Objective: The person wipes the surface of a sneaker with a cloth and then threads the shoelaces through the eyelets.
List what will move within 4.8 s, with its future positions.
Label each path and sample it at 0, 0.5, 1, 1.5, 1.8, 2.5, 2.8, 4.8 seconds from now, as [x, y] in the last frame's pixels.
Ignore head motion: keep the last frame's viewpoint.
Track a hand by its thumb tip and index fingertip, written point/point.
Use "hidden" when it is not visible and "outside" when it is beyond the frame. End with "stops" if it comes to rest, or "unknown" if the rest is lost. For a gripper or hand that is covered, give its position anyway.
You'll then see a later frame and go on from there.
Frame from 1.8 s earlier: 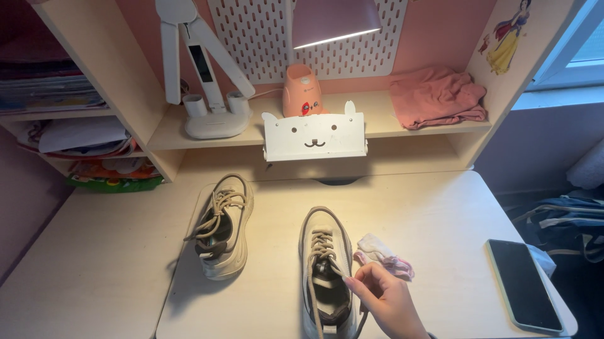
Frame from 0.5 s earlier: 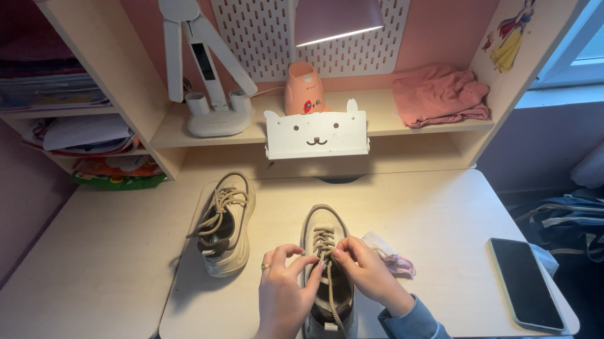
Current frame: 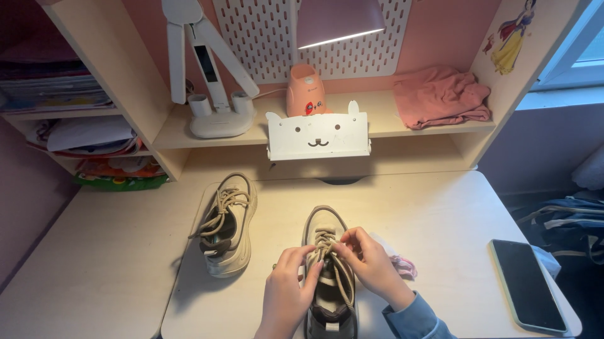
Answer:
beige shoelace: [326, 250] [326, 249] [328, 246] [334, 246] [337, 245] [333, 246] [347, 240] [328, 254]
right hand: [336, 246]/[341, 248] [340, 246]/[343, 247] [342, 252]/[343, 253] [342, 255]/[340, 254] [369, 235]/[369, 233] [344, 253]/[342, 253] [404, 223]/[403, 222] [362, 318]/[356, 328]

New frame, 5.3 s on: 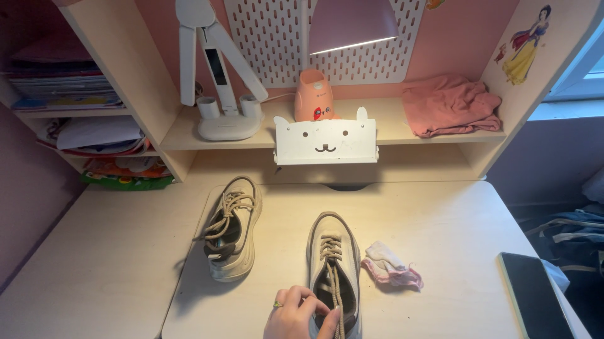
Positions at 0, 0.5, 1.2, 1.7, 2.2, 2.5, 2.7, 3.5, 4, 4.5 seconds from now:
beige shoelace: [332, 265] [332, 267] [331, 264] [330, 259] [333, 260] [334, 257] [333, 260] [335, 257] [337, 255] [340, 253]
left hand: [339, 311]/[324, 319] [334, 328]/outside [325, 285]/[320, 252] [316, 283]/[318, 252] stops

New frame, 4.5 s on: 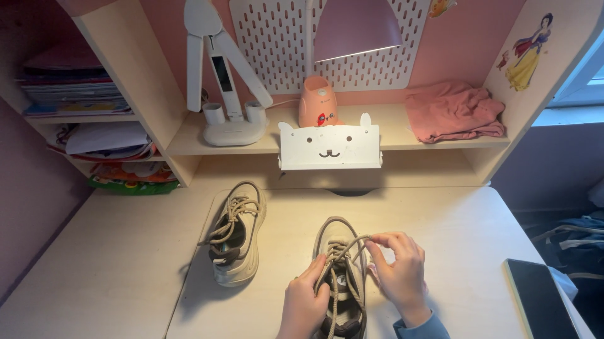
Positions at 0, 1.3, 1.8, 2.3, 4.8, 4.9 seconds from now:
right hand: [368, 246]/[370, 244] [357, 258]/[356, 257] [358, 259]/[359, 261] [383, 240]/[380, 243] [358, 310]/[361, 308] [357, 278]/[350, 272]

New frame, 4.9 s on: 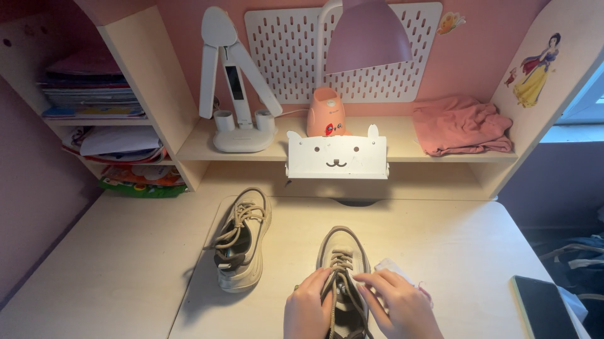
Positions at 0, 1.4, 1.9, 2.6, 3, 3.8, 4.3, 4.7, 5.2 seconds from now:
left hand: [328, 294]/[330, 270] [321, 295]/[328, 279] stops
right hand: [362, 290]/[355, 284] [345, 264]/[341, 264] [337, 261]/[337, 260] [341, 274]/[333, 272] [363, 234]/[355, 240] [335, 268]/[336, 270] [366, 225]/[366, 224] [333, 267]/[332, 273] [335, 272]/[331, 276]

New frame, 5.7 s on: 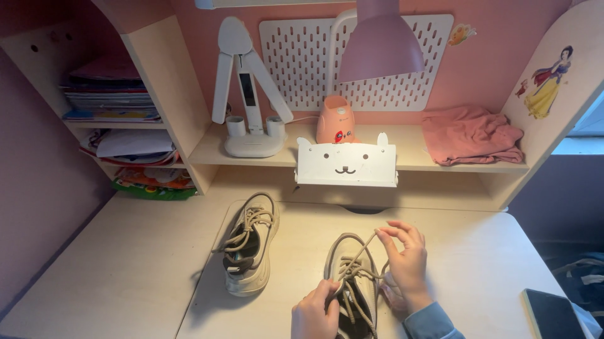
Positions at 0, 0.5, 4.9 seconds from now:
beige shoelace: [355, 267] [348, 283] [350, 277]
right hand: [380, 233]/[380, 232] [343, 271]/[347, 274] [388, 317]/[385, 306]

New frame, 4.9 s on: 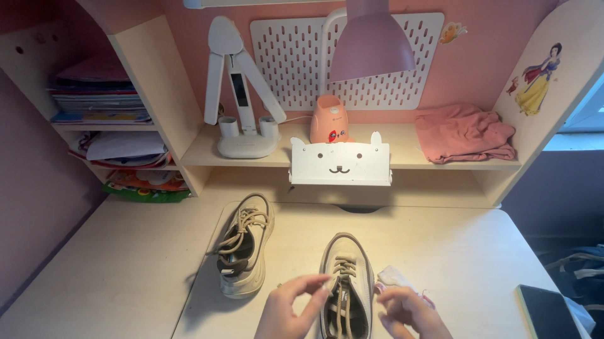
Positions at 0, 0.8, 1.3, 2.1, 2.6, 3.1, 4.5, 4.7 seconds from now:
beige shoelace: [343, 276] [343, 276] [339, 285] [339, 280] [344, 266] [339, 280] [345, 263] [341, 280]
left hand: [325, 291]/[331, 279] [336, 298]/[337, 271] [326, 300]/[328, 268] [324, 301]/[328, 270] stops
right hand: [382, 316]/[379, 306] [363, 284]/[342, 262] [343, 273]/[339, 280] [344, 263]/[328, 250] [363, 240]/[358, 235] [337, 270]/[339, 271] [357, 238]/[359, 232] [335, 264]/[335, 271]

